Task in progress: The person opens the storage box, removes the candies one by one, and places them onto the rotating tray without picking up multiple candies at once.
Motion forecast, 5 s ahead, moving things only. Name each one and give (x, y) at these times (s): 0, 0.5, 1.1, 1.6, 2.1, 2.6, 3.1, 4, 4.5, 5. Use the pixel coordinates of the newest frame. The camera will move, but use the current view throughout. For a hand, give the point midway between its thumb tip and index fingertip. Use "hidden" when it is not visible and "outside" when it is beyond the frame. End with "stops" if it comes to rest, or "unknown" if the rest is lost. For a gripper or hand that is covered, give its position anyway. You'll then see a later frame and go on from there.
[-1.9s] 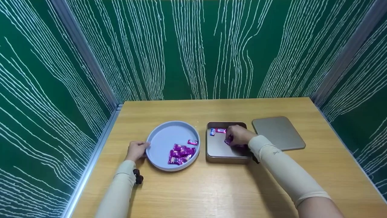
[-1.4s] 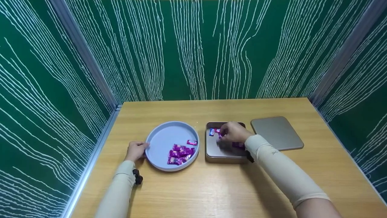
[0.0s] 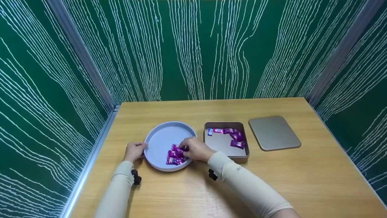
small blue and white wrapped candy: (210, 132) (210, 132) (210, 132) (210, 132) (210, 132) (210, 135) (213, 142) (212, 137) (212, 134) (193, 138)
right hand: (189, 149) (187, 152) (199, 142) (213, 132) (217, 132) (218, 136) (221, 141) (223, 141) (219, 133) (201, 137)

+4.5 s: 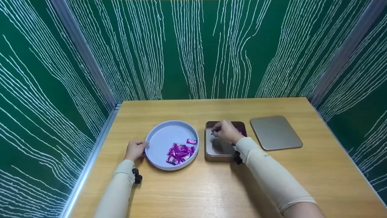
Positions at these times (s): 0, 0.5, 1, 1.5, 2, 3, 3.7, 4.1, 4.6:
small blue and white wrapped candy: (213, 133) (194, 138) (182, 150) stops
purple wrapped candy: (240, 144) (240, 144) (240, 144) (240, 144) (240, 144) (240, 144) (233, 142) stops
right hand: (220, 132) (203, 137) (190, 148) (191, 149) (199, 141) (235, 142) (239, 144) (240, 142) (237, 145)

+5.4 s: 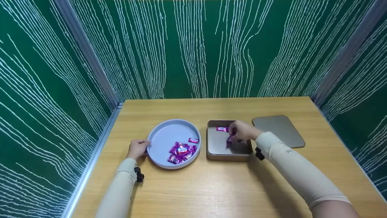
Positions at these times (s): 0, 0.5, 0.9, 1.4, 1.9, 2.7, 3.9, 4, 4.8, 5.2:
purple wrapped candy: (230, 139) (213, 130) (194, 137) (184, 143) (183, 146) stops
right hand: (239, 137) (222, 129) (204, 134) (194, 139) (193, 141) (204, 134) (255, 138) (256, 139) (259, 145) (259, 146)

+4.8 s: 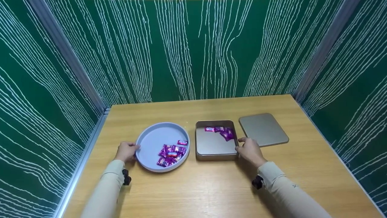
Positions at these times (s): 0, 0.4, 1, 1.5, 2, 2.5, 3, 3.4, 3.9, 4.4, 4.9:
left hand: (147, 146) (147, 145) (146, 142) (146, 130) (161, 120) (178, 118) (200, 121) (215, 125) (220, 131) (219, 132) (216, 135)

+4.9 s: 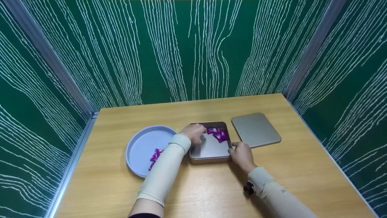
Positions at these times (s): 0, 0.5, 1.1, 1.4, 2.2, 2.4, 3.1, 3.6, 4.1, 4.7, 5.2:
small pink wrapped candy: (204, 131) (205, 131) (204, 131) (206, 136) (206, 143) (206, 143) (205, 145) (205, 140) (192, 133) (174, 135) (168, 143)
left hand: (210, 136) (207, 138) (207, 138) (207, 140) (213, 141) (214, 142) (211, 145) (212, 140) (198, 134) (180, 136) (174, 142)

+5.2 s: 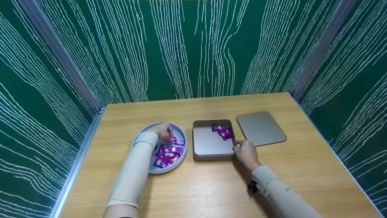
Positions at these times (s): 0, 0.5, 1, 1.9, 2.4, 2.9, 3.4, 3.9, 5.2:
purple wrapped candy: (216, 128) (216, 128) (216, 128) (216, 128) (216, 128) (216, 128) (216, 128) (218, 129) (213, 140)
left hand: (179, 139) (178, 143) (179, 142) (198, 128) (210, 128) (217, 131) (220, 134) (224, 134) (217, 140)

